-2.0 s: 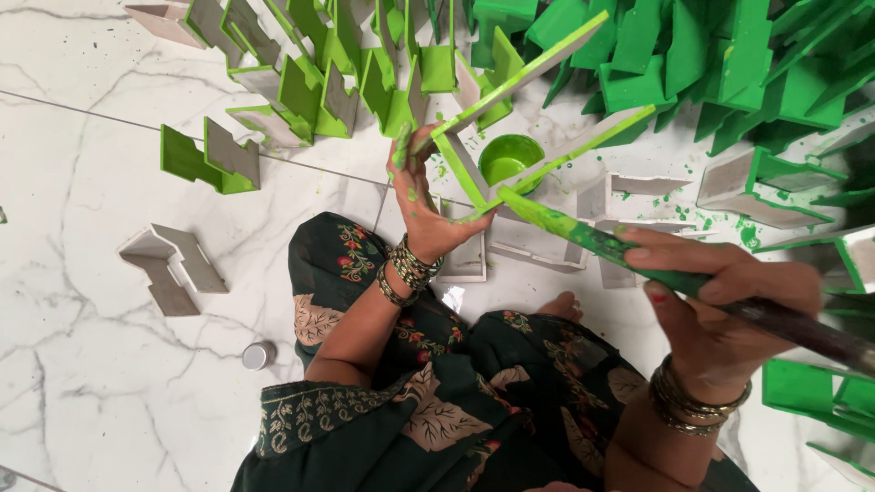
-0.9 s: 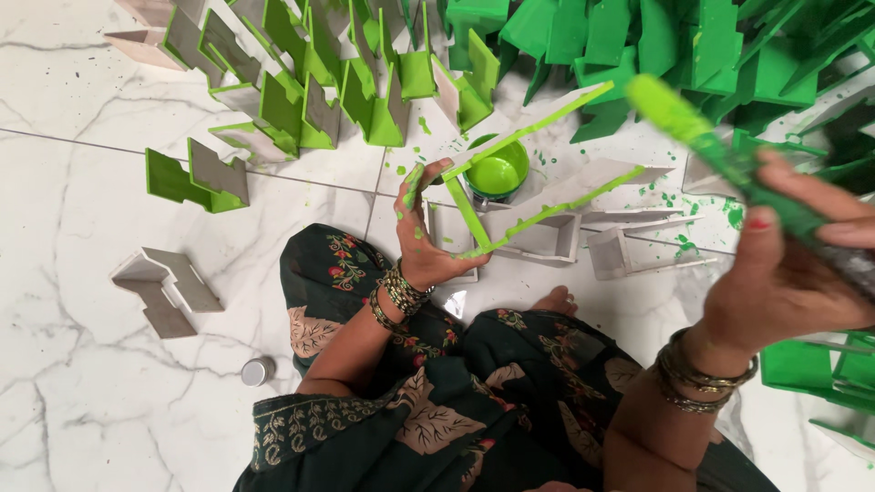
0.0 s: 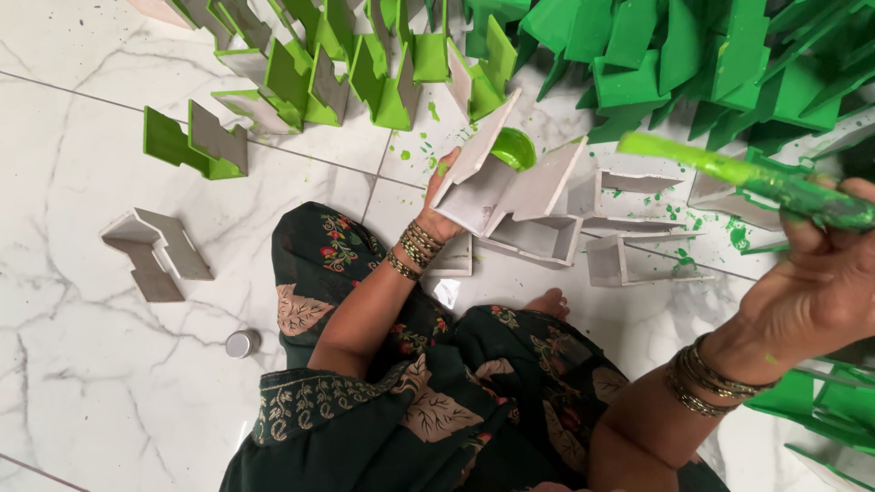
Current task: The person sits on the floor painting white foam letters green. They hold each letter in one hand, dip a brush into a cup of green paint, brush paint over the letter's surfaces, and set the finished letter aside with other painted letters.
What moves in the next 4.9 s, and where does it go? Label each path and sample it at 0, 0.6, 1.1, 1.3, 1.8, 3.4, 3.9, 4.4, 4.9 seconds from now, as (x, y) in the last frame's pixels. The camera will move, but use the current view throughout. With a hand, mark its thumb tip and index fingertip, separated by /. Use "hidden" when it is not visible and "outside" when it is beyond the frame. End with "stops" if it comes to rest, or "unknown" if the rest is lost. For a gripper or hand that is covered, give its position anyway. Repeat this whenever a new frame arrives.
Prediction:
white U-shaped foam letter with lime edges: (503, 175) (459, 153) (451, 134) (453, 134) (450, 134) hidden hidden (489, 133) (457, 137)
long paint-covered paintbrush: (759, 178) (569, 146) (544, 147) (562, 133) (575, 135) hidden hidden hidden (661, 107)
left hand: (457, 144)/(501, 142) (410, 136)/(449, 135) (404, 118)/(445, 120) (406, 123)/(444, 124) (402, 125)/(441, 126) unknown
right hand: outside/(851, 201) (536, 152)/(546, 141) (522, 161)/(531, 146) (543, 145)/(553, 130) (558, 151)/(560, 136) unknown

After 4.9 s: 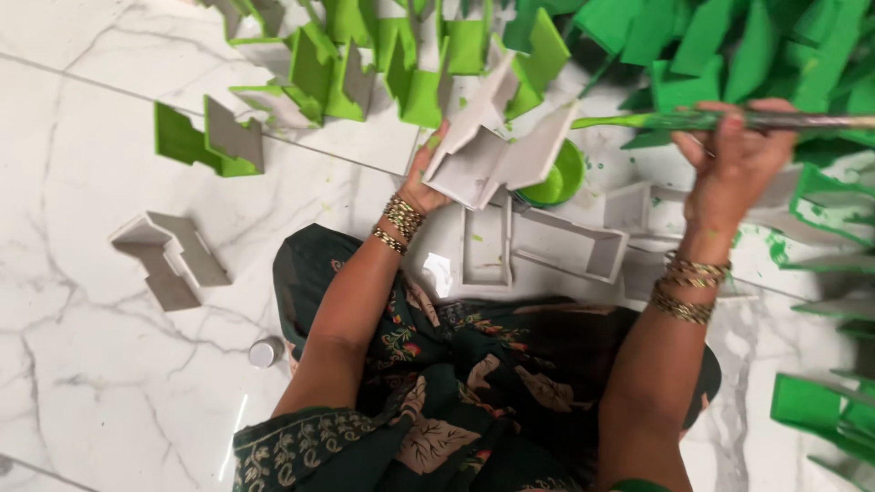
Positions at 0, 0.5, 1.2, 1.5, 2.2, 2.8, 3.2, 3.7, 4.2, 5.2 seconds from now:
white U-shaped foam letter with lime edges: (495, 141) (501, 150) (517, 167) (513, 175) (514, 183) (514, 180) (515, 182) (515, 188) (515, 187) (521, 204)
long paint-covered paintbrush: (725, 122) (726, 133) (744, 129) (712, 172) (693, 198) (695, 192) (696, 207) (700, 181) (693, 208) (725, 168)
left hand: (446, 111)/(490, 117) (451, 121)/(496, 129) (474, 140)/(514, 148) (465, 144)/(507, 150) (463, 150)/(498, 149) (463, 150)/(498, 150) (464, 151)/(500, 152) (465, 153)/(502, 155) (463, 154)/(496, 151) (468, 159)/(501, 160)
right hand: (730, 114)/(758, 104) (702, 131)/(733, 121) (837, 132)/(818, 119) (800, 177)/(812, 157) (726, 195)/(779, 183) (724, 193)/(778, 179) (706, 198)/(764, 201) (727, 185)/(780, 180) (715, 199)/(771, 196) (765, 179)/(824, 178)

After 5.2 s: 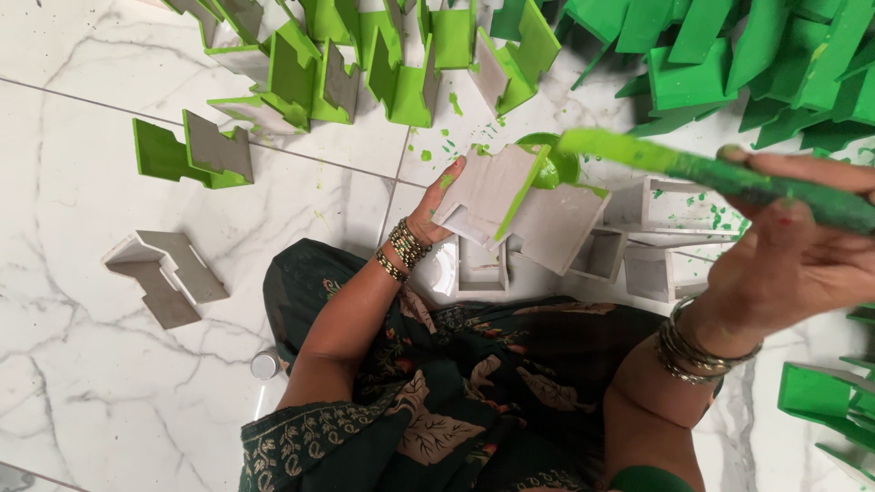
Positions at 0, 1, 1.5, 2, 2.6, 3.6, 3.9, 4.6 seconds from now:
white U-shaped foam letter with lime edges: (517, 202) (507, 187) (491, 163) (491, 163) (493, 162) (494, 182) (496, 183) (490, 203)
long paint-covered paintbrush: (725, 175) (702, 214) (727, 211) (723, 221) (727, 222) (735, 192) (753, 174) (758, 164)
left hand: (460, 158)/(495, 157) (457, 155)/(492, 153) (436, 140)/(472, 135) (430, 141)/(471, 136) (433, 142)/(472, 136) (439, 148)/(477, 148) (438, 146)/(475, 145) (423, 151)/(460, 137)
right hand: (768, 188)/(832, 186) (701, 200)/(777, 202) (814, 212)/(801, 193) (751, 224)/(816, 215) (756, 222)/(828, 211) (767, 211)/(828, 199) (799, 196)/(857, 187) (830, 179)/(823, 164)

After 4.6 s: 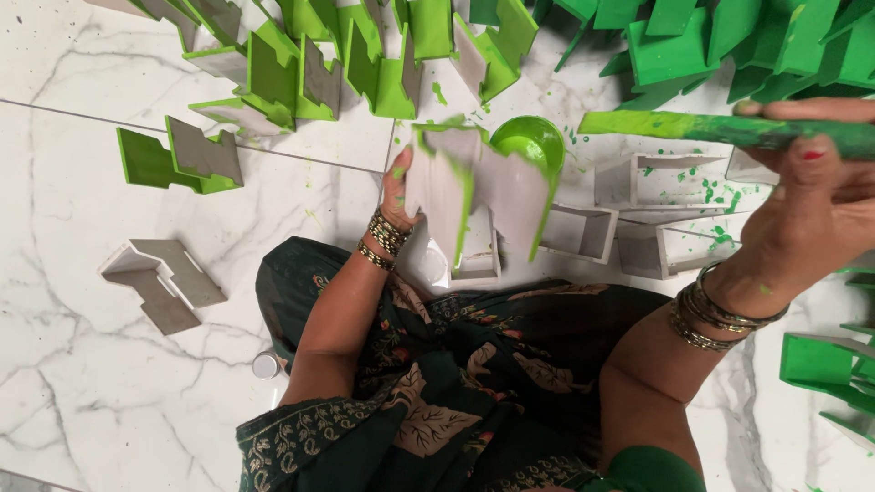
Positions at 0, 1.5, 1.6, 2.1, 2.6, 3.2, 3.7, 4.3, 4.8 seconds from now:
white U-shaped foam letter with lime edges: (479, 191) (476, 215) (483, 222) (492, 230) (485, 180) (450, 97) (451, 94) (442, 100) (439, 105)
long paint-covered paintbrush: (738, 133) (713, 161) (689, 143) (667, 132) (731, 128) (721, 97) (584, 117) (606, 106) (637, 121)
left hand: (408, 143)/(445, 127) (404, 192)/(432, 103) (414, 201)/(440, 108) (423, 212)/(449, 114) (410, 151)/(423, 102) (380, 109)/(422, 101) (382, 114)/(421, 106) (382, 119)/(424, 117) (378, 122)/(420, 120)
right hand: (810, 142)/(804, 128) (784, 159)/(769, 149) (718, 137)/(754, 128) (630, 131)/(696, 117) (836, 167)/(812, 135) (725, 93)/(778, 74) (561, 131)/(572, 117) (572, 121)/(586, 106) (600, 139)/(605, 129)

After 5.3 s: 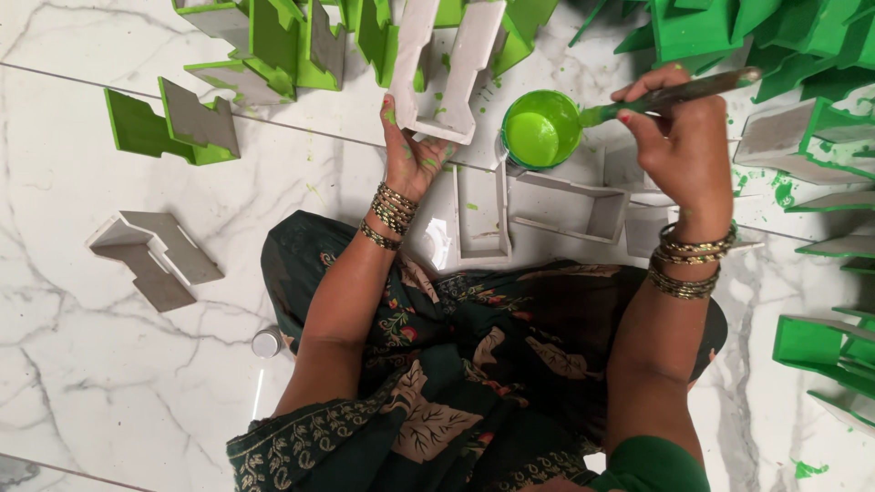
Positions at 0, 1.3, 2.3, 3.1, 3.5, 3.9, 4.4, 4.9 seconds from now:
white U-shaped foam letter with lime edges: (444, 71) (499, 87) (518, 95) (520, 95) (517, 95) (512, 90) (508, 88) (502, 84)
long paint-covered paintbrush: (667, 96) (713, 54) (632, 101) (645, 108) (637, 119) (633, 134) (638, 142) (635, 152)
left hand: (384, 89)/(427, 93) (426, 104)/(482, 108) (439, 112)/(495, 118) (441, 114)/(494, 117) (440, 113)/(491, 115) (436, 112)/(484, 113) stops
right hand: (624, 114)/(632, 99) (773, 58)/(801, 45) (614, 98)/(663, 83) (601, 100)/(659, 99) (580, 116)/(638, 109) (573, 132)/(631, 119) (571, 143)/(628, 118) (565, 150)/(619, 125)

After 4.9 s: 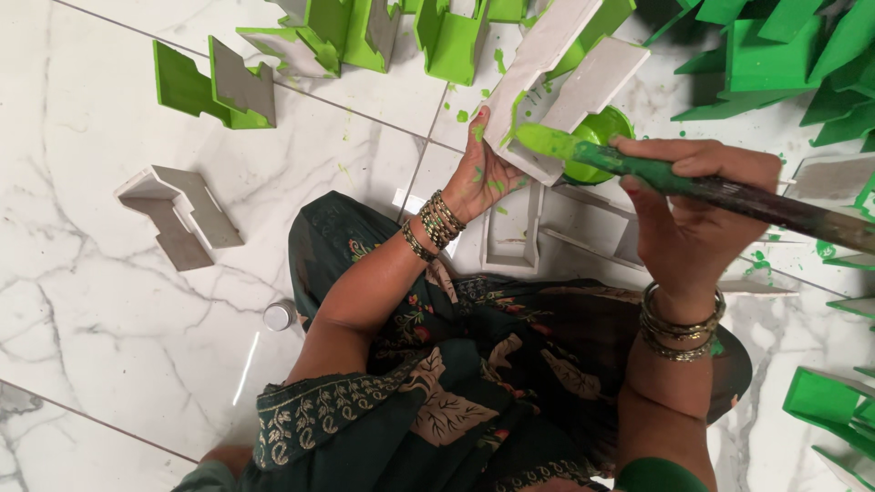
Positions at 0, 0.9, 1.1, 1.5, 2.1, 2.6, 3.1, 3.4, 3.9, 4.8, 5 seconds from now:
white U-shaped foam letter with lime edges: (554, 90) (522, 65) (462, 44) (470, 43) (459, 43) (453, 46) (458, 37) (455, 39) (441, 35) stops
long paint-covered paintbrush: (700, 189) (693, 173) (670, 189) (665, 213) (665, 220) (663, 220) (678, 207) (652, 213) (684, 171) (663, 215) (684, 194)
left hand: (479, 108)/(528, 115) (451, 97)/(504, 92) (414, 79)/(458, 53) (428, 82)/(458, 52) (423, 90)/(454, 61) (419, 93)/(450, 67) (442, 87)/(441, 62) (442, 86)/(429, 69) (413, 88)/(435, 56) (414, 94)/(438, 68) (412, 93)/(433, 67)
right hand: (623, 174)/(689, 158) (662, 163)/(742, 163) (623, 162)/(697, 171) (629, 200)/(692, 189) (609, 188)/(674, 185) (608, 185)/(668, 186) (621, 174)/(682, 176) (588, 175)/(634, 171) (660, 153)/(700, 160) (612, 179)/(666, 179) (626, 156)/(678, 165)

